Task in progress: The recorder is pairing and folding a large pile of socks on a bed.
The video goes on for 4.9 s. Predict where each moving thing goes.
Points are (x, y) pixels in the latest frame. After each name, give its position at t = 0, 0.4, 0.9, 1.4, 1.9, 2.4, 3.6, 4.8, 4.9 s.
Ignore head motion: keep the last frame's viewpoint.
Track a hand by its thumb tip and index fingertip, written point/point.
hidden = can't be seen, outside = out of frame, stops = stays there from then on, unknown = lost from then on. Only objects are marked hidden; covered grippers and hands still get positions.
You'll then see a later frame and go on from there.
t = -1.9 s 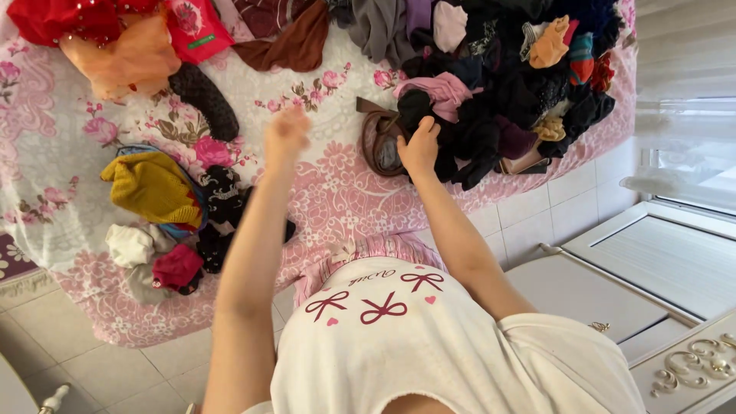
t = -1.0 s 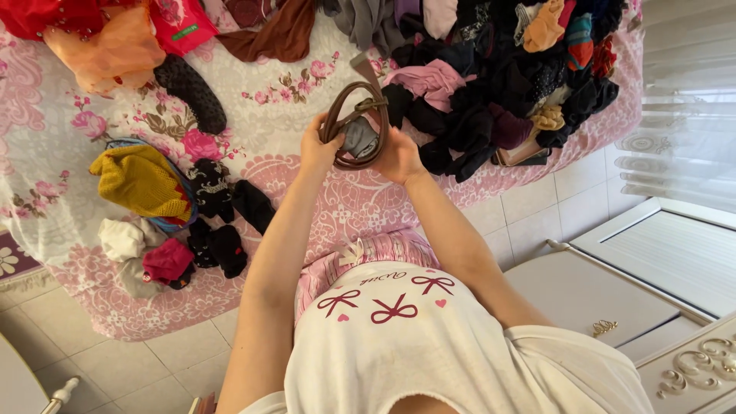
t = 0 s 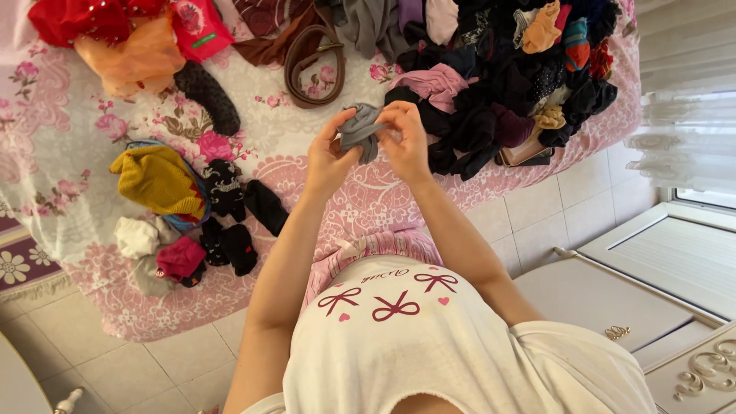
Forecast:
gray knit sock: (361, 129) (357, 173) (338, 148) (299, 130) hidden hidden hidden hidden hidden
pink cloth with ties: (435, 85) (435, 85) (435, 85) (435, 85) (435, 85) (427, 59) (368, 179) (284, 21) (282, 37)
left hand: (360, 148)/(352, 111) (332, 184)/(358, 156) (332, 192)/(323, 137) (287, 139)/(279, 116) outside (306, 90)/(303, 79) (356, 164)/(352, 151) (315, 119)/(292, 80) (305, 110)/(278, 69)
right hand: (375, 128)/(378, 121) (372, 121)/(364, 131) (349, 197)/(365, 124) (347, 147)/(349, 109) (436, 73)/(443, 62) (451, 61)/(453, 54) (379, 174)/(379, 135) (465, 8)/outside (461, 10)/outside

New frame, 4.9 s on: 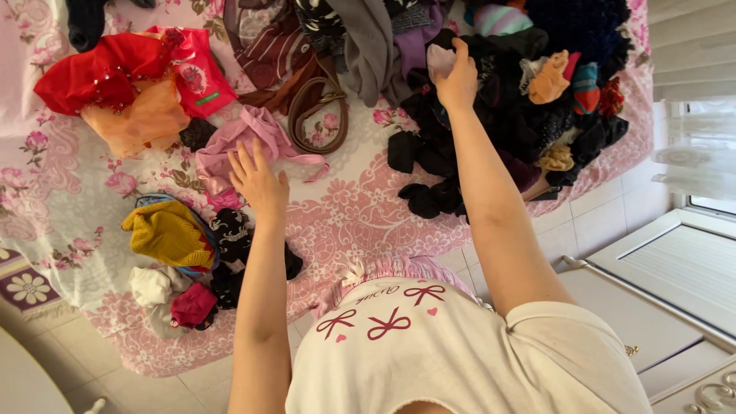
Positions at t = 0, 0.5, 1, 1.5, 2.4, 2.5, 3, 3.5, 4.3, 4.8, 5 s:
pink cloth with ties: (244, 147) (244, 147) (251, 178) (255, 140) stops
dark dotted sheer sock: (197, 133) (197, 133) (215, 150) (176, 182) stops
pair of black socks: (403, 151) (403, 151) (403, 151) (403, 151) (396, 230) (398, 228) (358, 244) (321, 285) (337, 261) (316, 273) (303, 289)
small dark sheer sock: hidden hidden hidden hidden hidden hidden (453, 161) (227, 210) (172, 355) stops
left hand: (284, 175)/(256, 140) (317, 190)/(311, 174) (230, 169)/(215, 154) (273, 188)/(261, 162) (393, 246)/(396, 216) (400, 242)/(396, 221) (361, 255)/(352, 236) (315, 298)/(310, 293) (334, 287)/(324, 274) (283, 329)/(251, 332) (281, 308)/(267, 309)
right hand: (438, 70)/(454, 38) (334, 167)/(335, 149) (274, 177)/(276, 154) (305, 183)/(292, 158) (402, 229)/(411, 220) (404, 221)/(418, 221) (444, 141)/(446, 128) (238, 180)/(230, 171) (344, 287)/(326, 258) (357, 270)/(379, 284) (333, 321)/(354, 311)

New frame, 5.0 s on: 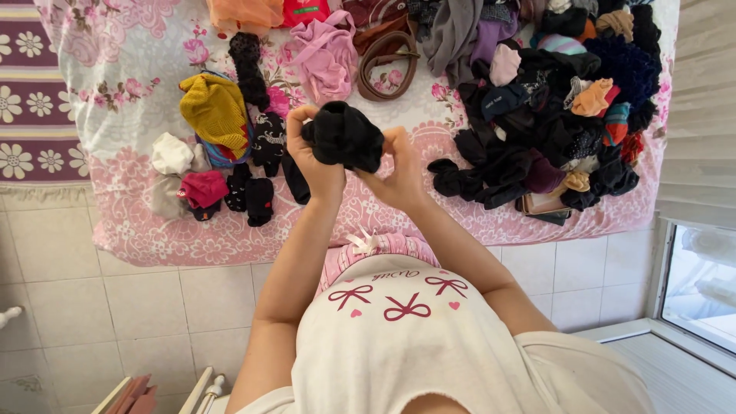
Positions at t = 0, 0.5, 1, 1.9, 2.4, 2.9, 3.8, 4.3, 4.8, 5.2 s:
pair of black socks: (344, 136) (283, 137) (338, 145) (329, 138) (331, 125) (348, 134) (362, 122) (409, 122) (392, 113) (397, 128)
left hand: (334, 118)/(320, 117) (257, 122)/(267, 117) (286, 129)/(276, 142) (251, 134)/(230, 150) (266, 129)/(251, 132) (276, 130)/(288, 120) (291, 146)/(255, 75) (398, 166)/(385, 124) (323, 110)/(344, 116) (303, 116)/(304, 153)
right hand: (366, 156)/(389, 147) (475, 85)/(463, 91) (391, 142)/(390, 134) (419, 110)/(437, 105) (421, 120)/(427, 91) (455, 107)/(462, 114) (454, 119)/(454, 121) (431, 133)/(429, 94) (463, 100)/(448, 85) (494, 106)/(490, 113)

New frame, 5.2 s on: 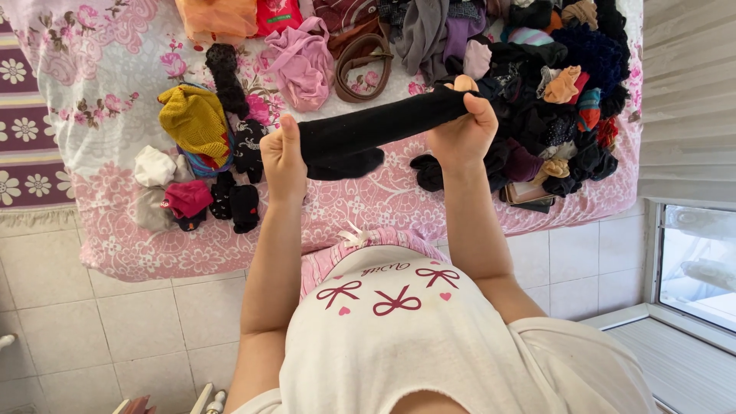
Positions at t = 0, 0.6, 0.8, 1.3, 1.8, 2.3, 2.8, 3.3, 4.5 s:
pair of black socks: (377, 127) (402, 95) (420, 104) (324, 131) (278, 196) (236, 249) (223, 231) (229, 238) (229, 238)
pair of black ankle socks: (428, 173) (428, 173) (428, 173) (428, 173) (428, 173) (428, 173) (428, 173) (428, 173) (408, 163)
black sock with red heart: (244, 208) (244, 208) (244, 208) (244, 208) (244, 208) (244, 208) (244, 208) (280, 186) (276, 197)
left hand: (283, 121)/(287, 158) (265, 121)/(315, 129) (304, 129)/(328, 127) (309, 154)/(289, 143) (286, 209)/(268, 191) (214, 243)/(235, 235) (212, 215)/(205, 222) (276, 196)/(270, 182) (389, 183)/(374, 176)
right hand: (469, 99)/(466, 106) (460, 98)/(463, 83) (447, 113)/(432, 97) (348, 152)/(350, 147) (315, 182)/(303, 176) (222, 220)/(214, 231) (270, 215)/(269, 198) (415, 176)/(423, 165) (420, 172)/(435, 170)

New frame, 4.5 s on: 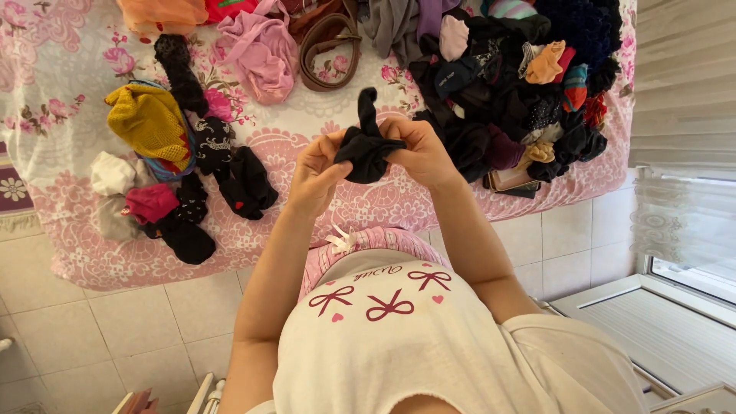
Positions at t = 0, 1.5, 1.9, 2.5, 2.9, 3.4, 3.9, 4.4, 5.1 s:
pair of black ankle socks: (366, 147) (322, 160) (286, 186) (221, 224) (227, 205) (228, 220) (230, 234) stops
black fabric cap: (466, 144) (466, 144) (466, 144) (466, 144) (466, 144) (466, 144) (465, 145) (423, 142) (346, 131)
left hand: (349, 169)/(334, 163) (314, 168)/(316, 155) (283, 197)/(295, 193) (224, 219)/(222, 209) (178, 236)/(167, 228) (268, 188)/(265, 183) (369, 154)/(367, 148) (396, 150)/(390, 128) (289, 121)/(286, 117)
right hand: (383, 156)/(398, 153) (354, 144)/(375, 139) (298, 160)/(297, 163) (236, 204)/(231, 203) (240, 209)/(243, 181) (300, 200)/(289, 178) (470, 149)/(477, 131) (449, 123)/(445, 115) (406, 179)/(413, 161)

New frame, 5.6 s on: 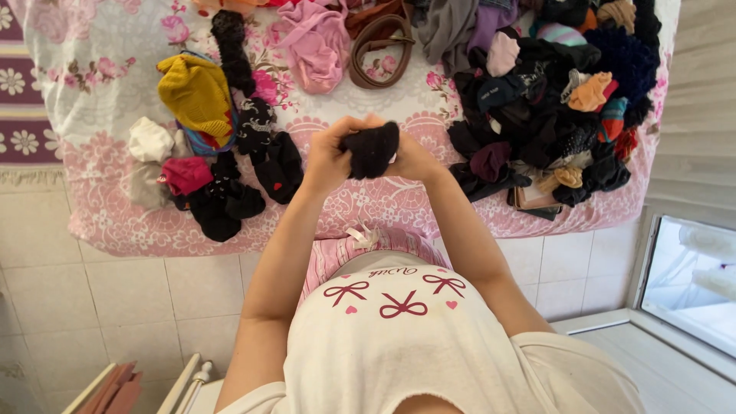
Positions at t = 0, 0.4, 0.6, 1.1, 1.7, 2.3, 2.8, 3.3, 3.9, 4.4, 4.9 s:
black fabric cap: (371, 149) (345, 146) (343, 123) (356, 151) (315, 34) (346, 62) stops
maroon socks: (490, 161) (490, 161) (490, 161) (490, 161) (490, 161) (485, 141) (458, 162) (443, 165) (415, 159) (432, 165) (408, 167)
left hand: (355, 144)/(362, 131) (332, 151)/(306, 120) (345, 157)/(300, 105) (341, 151)/(331, 138) (305, 57)/(279, 31) (386, 139)/(384, 113) (430, 173)/(421, 145) (404, 165)/(399, 158) (368, 137)/(377, 123) (375, 176)/(366, 179) (367, 169)/(361, 164)
right hand: (371, 174)/(364, 125) (362, 150)/(355, 141) (359, 143)/(379, 89) (363, 146)/(364, 133) (435, 169)/(441, 167) (483, 152)/(486, 149) (447, 180)/(465, 145) (430, 177)/(459, 177) (445, 178)/(450, 167) (472, 156)/(484, 164) (476, 136)/(496, 133)

